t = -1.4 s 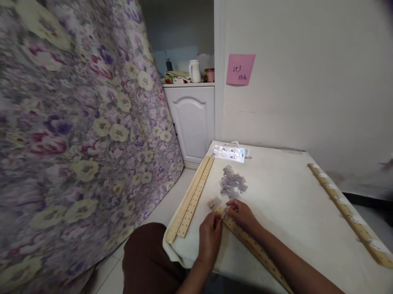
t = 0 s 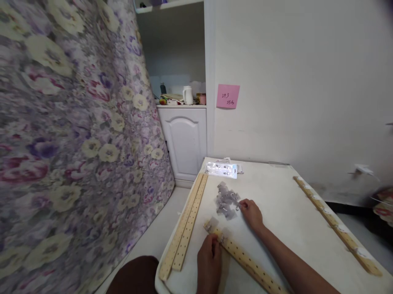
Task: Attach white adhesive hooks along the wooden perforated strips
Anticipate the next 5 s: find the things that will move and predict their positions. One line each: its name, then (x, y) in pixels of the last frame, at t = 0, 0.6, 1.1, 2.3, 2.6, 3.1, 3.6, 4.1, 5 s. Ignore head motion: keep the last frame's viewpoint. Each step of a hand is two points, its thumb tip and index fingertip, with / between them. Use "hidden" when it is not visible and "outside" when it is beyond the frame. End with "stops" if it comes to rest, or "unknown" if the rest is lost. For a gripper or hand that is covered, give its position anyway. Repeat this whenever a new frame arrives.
perforated wooden strip: (243, 259) (243, 259) (265, 275) (261, 272) stops
translucent adhesive hook: (238, 205) (249, 222) (258, 247) (257, 271) (257, 272) (255, 271) (245, 249) stops
left hand: (218, 241)/(220, 241) (219, 241)/(221, 240) (251, 273)/(248, 251) (255, 267)/(253, 264) (259, 272)/(253, 263) (254, 275)/(247, 264) (235, 268)/(239, 262) (231, 280)/(239, 257) (231, 282)/(239, 257)
right hand: (242, 206)/(240, 205) (252, 224)/(253, 227) (259, 251)/(260, 252) (264, 274)/(261, 274) (262, 269)/(257, 271) (260, 266)/(258, 266) (246, 244)/(240, 243) stops

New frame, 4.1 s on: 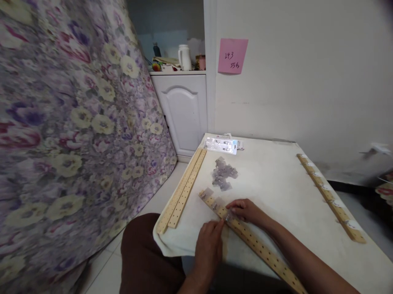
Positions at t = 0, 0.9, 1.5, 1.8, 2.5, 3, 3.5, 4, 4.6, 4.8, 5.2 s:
left hand: (217, 239)/(226, 222) (216, 239)/(226, 221) (216, 239)/(226, 222) (216, 239)/(226, 222) (217, 238)/(226, 221) (217, 239)/(226, 222) (217, 237)/(226, 222) (218, 235)/(226, 221) (214, 238)/(223, 230) stops
right hand: (232, 212)/(227, 210) (232, 211)/(227, 210) (232, 211)/(227, 210) (232, 211)/(227, 210) (232, 211)/(227, 210) (232, 211)/(227, 210) (229, 215)/(227, 211) (229, 215)/(229, 209) (232, 191)/(232, 187) (227, 188)/(228, 183) (229, 188)/(230, 188)

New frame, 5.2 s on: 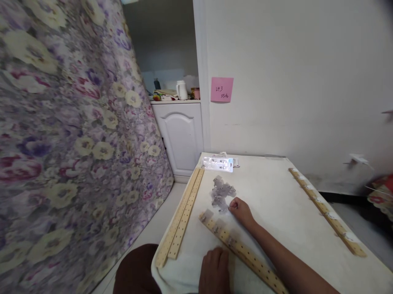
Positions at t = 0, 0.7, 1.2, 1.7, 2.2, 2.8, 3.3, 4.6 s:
translucent adhesive hook: (229, 205) (247, 227) (250, 248) (250, 251) (251, 252) stops
left hand: (221, 267)/(229, 257) (220, 266)/(230, 257) (235, 279)/(244, 262) (235, 279)/(245, 260) (238, 281)/(248, 262) (238, 282)/(249, 262) (238, 281)/(250, 262) (240, 279)/(249, 262)
right hand: (230, 209)/(232, 208) (253, 224)/(251, 225) (253, 242)/(250, 245) (253, 249)/(253, 248) (254, 247)/(253, 247) (255, 248)/(255, 248) (256, 248)/(255, 248) (254, 251)/(252, 249)

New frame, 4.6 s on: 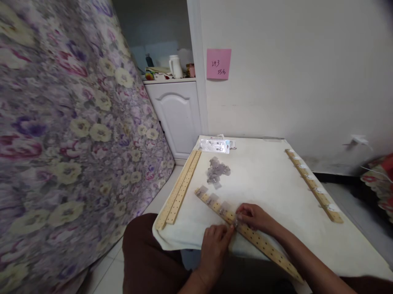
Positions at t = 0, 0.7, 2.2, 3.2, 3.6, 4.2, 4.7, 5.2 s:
right hand: (239, 218)/(238, 217) (238, 220)/(240, 217) (260, 250)/(261, 240) (245, 217)/(244, 218) (244, 216)/(242, 216) (239, 216)/(240, 215) (238, 218)/(240, 216) (237, 219)/(240, 215)

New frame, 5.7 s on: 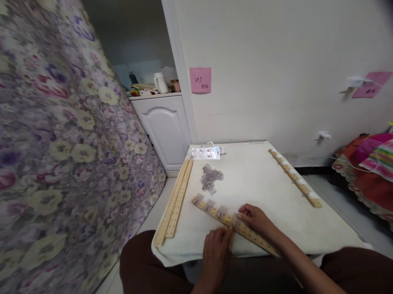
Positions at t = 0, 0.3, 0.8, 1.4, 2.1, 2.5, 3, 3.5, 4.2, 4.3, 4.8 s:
perforated wooden strip: (237, 226) (238, 227) (233, 222) (226, 219) (230, 226) stops
translucent adhesive hook: (235, 220) (227, 214) stops
translucent adhesive hook: hidden hidden hidden hidden (211, 192) (217, 188) (237, 203) (236, 220) stops
left hand: (223, 244)/(233, 228) (223, 245)/(230, 229) (223, 246)/(229, 232) (211, 226)/(215, 220) (209, 230)/(212, 221) (210, 229)/(214, 223) (213, 226)/(216, 221) (228, 235)/(228, 231) (231, 233)/(230, 230) (231, 233)/(230, 230) (230, 229)/(231, 231)
right hand: (240, 216)/(241, 215) (258, 245)/(257, 234) (251, 240)/(253, 236) (241, 238)/(242, 231) (212, 194)/(215, 191) (218, 188)/(220, 189) (239, 197)/(239, 199) (238, 216)/(236, 216) stops

